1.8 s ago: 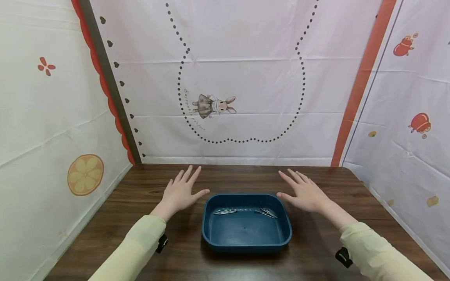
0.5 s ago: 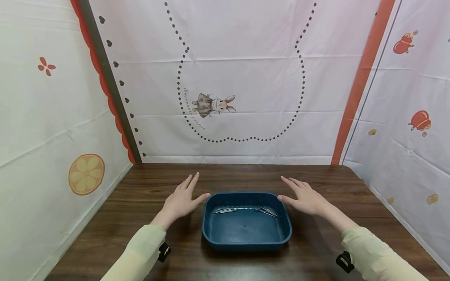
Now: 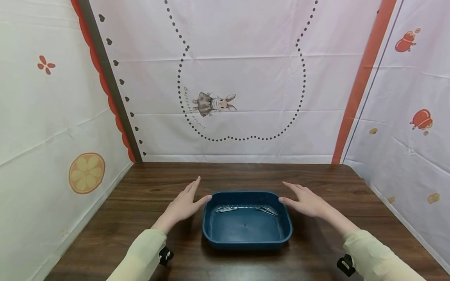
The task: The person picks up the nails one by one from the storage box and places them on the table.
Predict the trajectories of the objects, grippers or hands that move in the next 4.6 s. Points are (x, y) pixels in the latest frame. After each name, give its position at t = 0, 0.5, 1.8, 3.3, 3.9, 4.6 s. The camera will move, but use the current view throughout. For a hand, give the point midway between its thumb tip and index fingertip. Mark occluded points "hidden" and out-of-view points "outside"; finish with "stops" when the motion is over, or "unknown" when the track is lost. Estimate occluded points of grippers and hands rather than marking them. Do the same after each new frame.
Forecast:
left hand: (202, 186) (200, 190) (202, 201) (202, 211) (202, 214) (203, 215)
right hand: (280, 191) (278, 194) (280, 200) (282, 209) (282, 207) (279, 198)

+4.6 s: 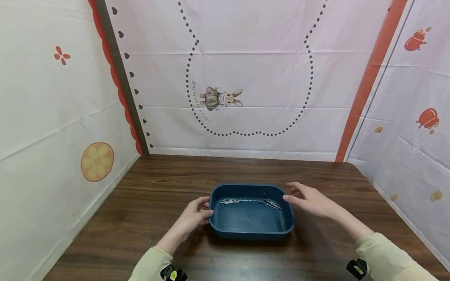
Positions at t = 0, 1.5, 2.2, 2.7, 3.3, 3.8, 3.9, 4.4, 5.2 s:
right hand: (283, 192) (268, 192) (265, 200) (259, 203) (251, 202) (240, 201) (238, 201) (231, 203) (224, 207)

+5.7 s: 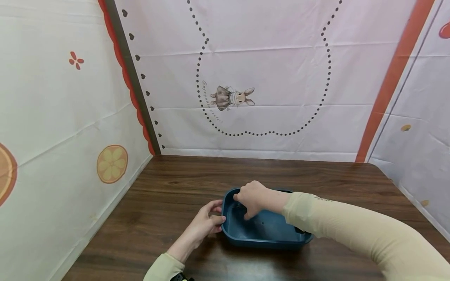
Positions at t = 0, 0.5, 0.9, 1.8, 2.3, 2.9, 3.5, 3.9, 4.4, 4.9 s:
right hand: (238, 211) (238, 213) (236, 212) (239, 211) (239, 210) (238, 209) (239, 209) (238, 208) (245, 210) (255, 204)

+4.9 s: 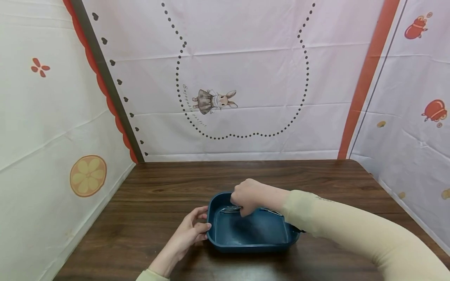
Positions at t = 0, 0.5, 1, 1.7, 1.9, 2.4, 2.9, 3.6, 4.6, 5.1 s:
thin metal nail: hidden (258, 194) (273, 186) (290, 188) (294, 190) (299, 196) (305, 205) (306, 213) (307, 227) (308, 229)
right hand: (240, 208) (261, 198) (278, 190) (294, 194) (298, 196) (302, 203) (306, 210) (310, 220) (309, 233) (311, 234)

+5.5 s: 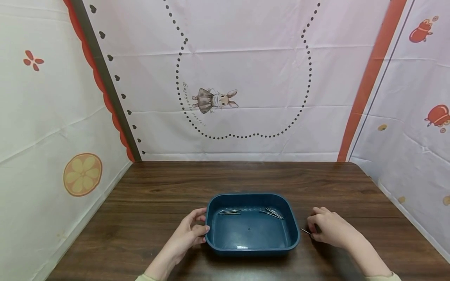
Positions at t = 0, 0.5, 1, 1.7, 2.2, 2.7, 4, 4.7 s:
right hand: (311, 238) (311, 239) (311, 239) (311, 235) (311, 218) (311, 199) (284, 183) (259, 180)

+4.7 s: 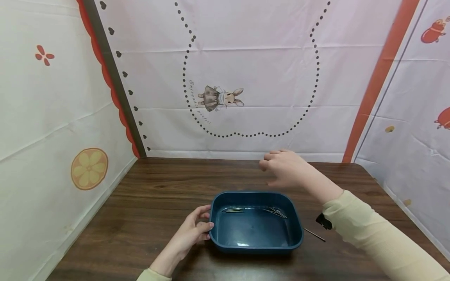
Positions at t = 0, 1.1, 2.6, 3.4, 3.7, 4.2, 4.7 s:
right hand: (264, 179) (231, 199) (230, 218) (227, 217) (230, 219) stops

